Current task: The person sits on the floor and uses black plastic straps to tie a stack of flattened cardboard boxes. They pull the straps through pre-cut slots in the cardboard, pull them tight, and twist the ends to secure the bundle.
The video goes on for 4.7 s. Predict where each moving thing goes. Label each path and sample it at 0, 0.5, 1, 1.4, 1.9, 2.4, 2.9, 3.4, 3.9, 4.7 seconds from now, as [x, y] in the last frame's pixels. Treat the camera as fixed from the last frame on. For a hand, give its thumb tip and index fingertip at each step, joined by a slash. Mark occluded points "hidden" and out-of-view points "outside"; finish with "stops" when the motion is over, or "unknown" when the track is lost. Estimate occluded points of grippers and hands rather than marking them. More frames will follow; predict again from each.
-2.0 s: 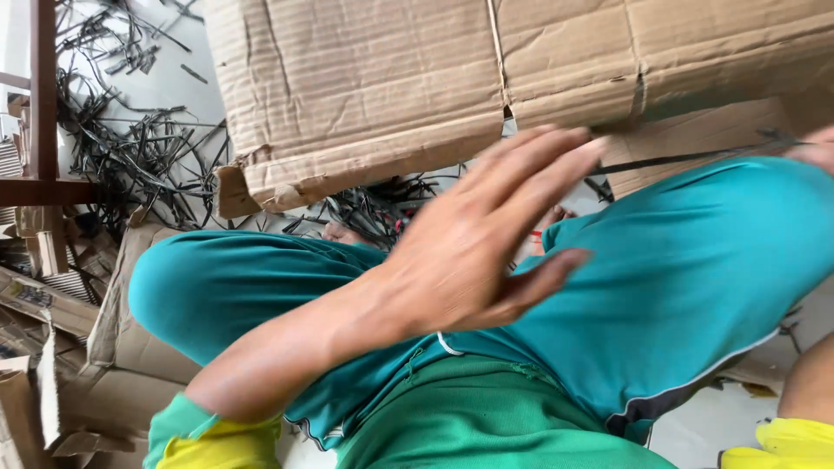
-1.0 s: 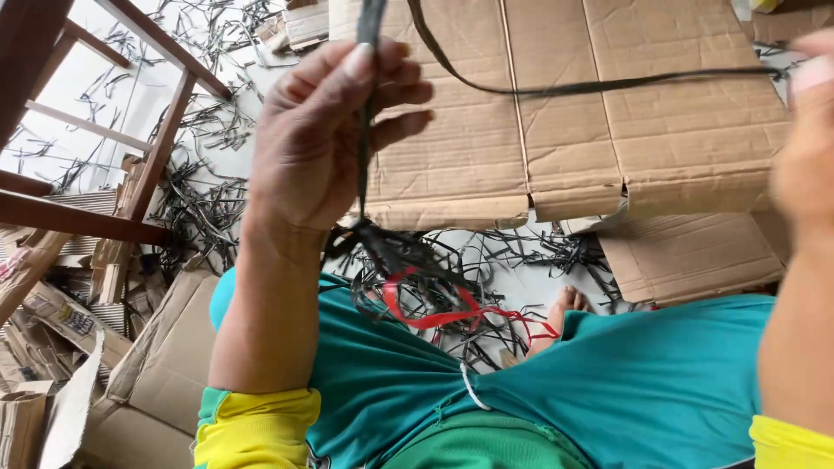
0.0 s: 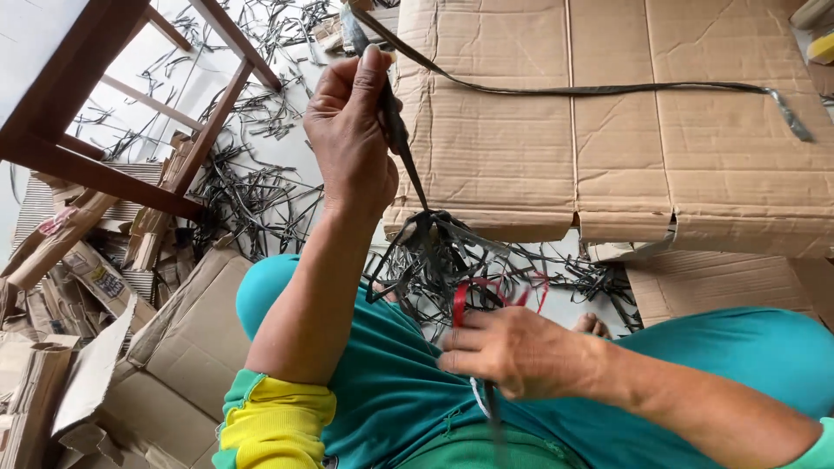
long black plastic strap: [476, 87] [470, 79] [505, 76] [570, 23] [549, 26] [536, 43] [564, 95] [482, 169] [540, 186] [644, 197]
tangled bunch of black and red strap scraps: [437, 261] [477, 266] [525, 250] [532, 250] [526, 241] [499, 222] [461, 223] [464, 295] [479, 302] [479, 302]
left hand: [373, 55]/[384, 67] [530, 110]/[531, 106] [545, 188]/[547, 187] [557, 189]/[549, 176] [531, 175]/[534, 174] [509, 150]/[519, 163] [441, 100]/[460, 83] [320, 50]/[338, 30] [538, 131]/[562, 118] [383, 78]/outside
right hand: [488, 349]/[446, 360] [496, 204]/[486, 217] [590, 133]/[568, 157] [574, 145]/[571, 157] [579, 150]/[576, 188] [580, 173]/[578, 127] [579, 211]/[579, 134] [571, 285]/[521, 246] [510, 251]/[517, 130] [700, 140]/[676, 167]

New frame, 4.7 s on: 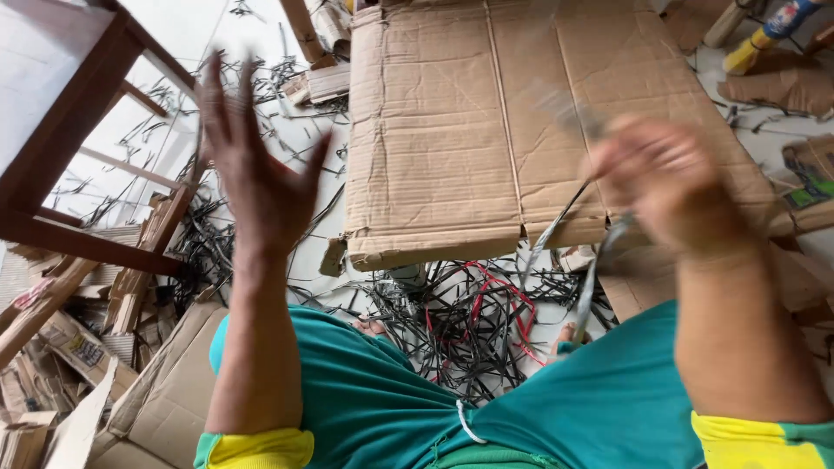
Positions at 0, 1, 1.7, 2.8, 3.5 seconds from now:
long black plastic strap: [573, 202] [471, 116] [523, 153] [521, 200] [527, 94]
left hand: [335, 123]/[243, 55] [181, 121]/[183, 141] [309, 185]/[314, 201] [213, 132]/[216, 147] [524, 278]/[524, 249]
right hand: [609, 148]/[594, 173] [770, 96]/[758, 118] [746, 167]/[739, 160] outside [654, 185]/[647, 182]

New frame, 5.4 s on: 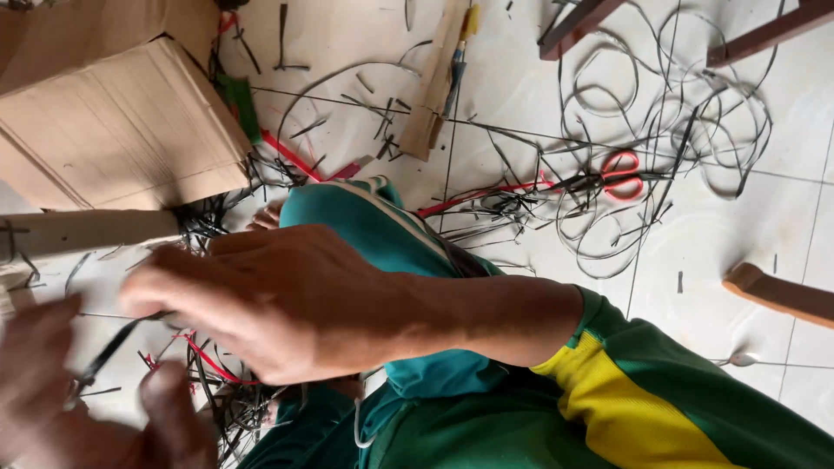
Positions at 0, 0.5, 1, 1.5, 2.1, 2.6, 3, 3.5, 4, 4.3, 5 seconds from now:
long black plastic strap: [111, 349] [338, 216] [329, 185] [265, 189] outside outside outside outside outside outside outside
thin black plastic strap: [606, 85] [606, 85] [597, 89] [536, 43] outside outside hidden outside outside outside outside
left hand: [156, 360]/[113, 306] [309, 229]/[295, 226] [295, 200]/[289, 198] [238, 213]/[245, 225] outside outside outside outside outside outside outside
right hand: [192, 308]/[146, 309] [503, 118]/[497, 99] [576, 121]/[577, 112] [490, 75]/[491, 69] [38, 453]/outside [97, 127]/[96, 132] outside outside outside outside outside

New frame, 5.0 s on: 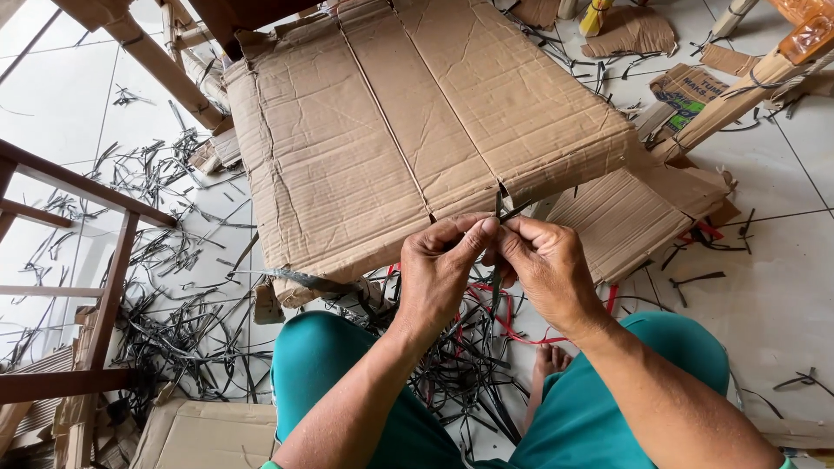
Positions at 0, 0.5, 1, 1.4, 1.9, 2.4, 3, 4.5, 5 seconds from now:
thin black plastic strap: [508, 216] [499, 244] [504, 240] [497, 225] [491, 243] [490, 235] [496, 250] [493, 236] [489, 238]
left hand: [498, 221]/[500, 213] [488, 230]/[492, 240] [489, 234]/[483, 242] [498, 232]/[494, 240] [489, 235]/[494, 239] [482, 233]/[488, 237] [501, 248]/[492, 249] [488, 242]/[492, 241] [481, 239]/[486, 247]
right hand: [486, 223]/[484, 251] [507, 241]/[503, 179] [510, 225]/[517, 247] [508, 233]/[497, 225] [492, 245]/[494, 231] [490, 238]/[483, 248] [499, 229]/[495, 234] stops

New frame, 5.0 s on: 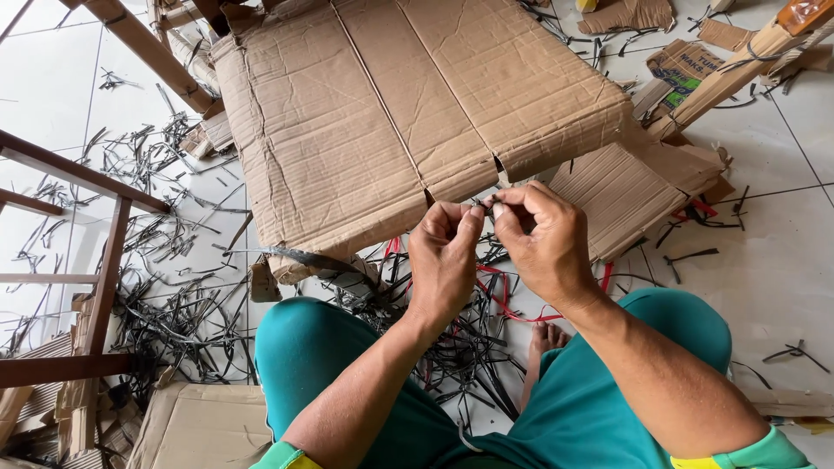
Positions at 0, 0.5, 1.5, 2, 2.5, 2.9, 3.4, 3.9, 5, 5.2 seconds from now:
long black plastic strap: [313, 259] [318, 259] [310, 262] [292, 271] [356, 267] [384, 260] [372, 212] [387, 171] [402, 136] [399, 134]
thin black plastic strap: [487, 208] [502, 196] [498, 180] [475, 209] [499, 226] [517, 239] [662, 224] [630, 184] [595, 56] [592, 58]
left hand: [479, 209]/[484, 217] [492, 213]/[492, 217] [473, 221]/[480, 233] [418, 254]/[409, 275] [336, 280]/[344, 288] [285, 309]/[293, 306] [184, 292]/[185, 294] [227, 246]/[228, 248] [317, 269]/[304, 245] [321, 282]/[319, 271]
right hand: [499, 204]/[492, 198] [505, 190]/[498, 185] [474, 239]/[469, 198] [537, 207]/[540, 230] [582, 178]/[619, 115] [540, 242]/[497, 250] [633, 100]/[639, 112] [618, 66]/[642, 90] [565, 165]/[568, 159] [561, 165]/[561, 168]

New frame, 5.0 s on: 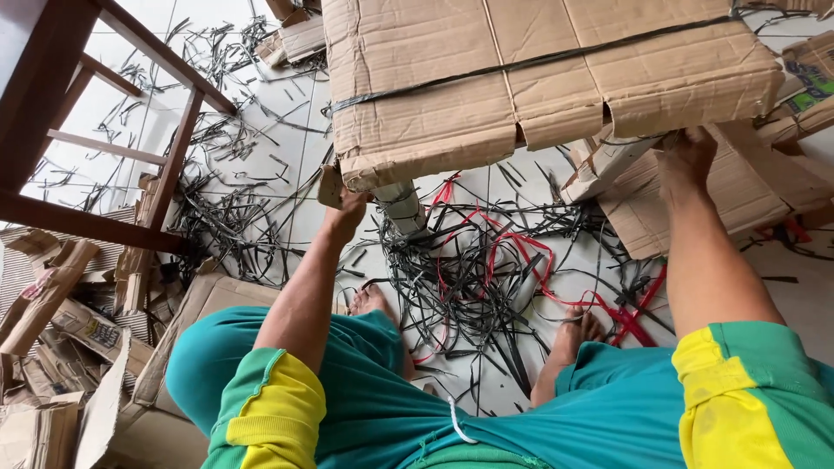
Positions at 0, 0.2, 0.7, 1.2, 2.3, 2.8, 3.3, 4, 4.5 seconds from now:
long black plastic strap: [489, 70] [484, 71] [454, 60] [442, 57] [457, 65] [404, 79] [356, 90] [348, 90] [340, 79]
thin black plastic strap: [736, 16] [732, 17] [668, 145] [650, 166] [626, 36] [603, 46] [540, 68] [541, 67] [588, 61]
left hand: [370, 193]/[362, 166] [368, 210]/[367, 199] [377, 204]/[377, 188] [377, 195]/[381, 179] [499, 171]/[509, 175] [538, 143]/[542, 150] [571, 139]/[572, 144] [581, 168]/[583, 169] [564, 223]/[565, 226]
right hand: [656, 140]/[663, 133] [652, 139]/[652, 142] [635, 180]/[631, 181] [424, 187]/[424, 184] [623, 171]/[653, 171] [663, 152]/[644, 148] [634, 139]/[622, 150] [661, 104]/[653, 107] [755, 16]/[770, 27]

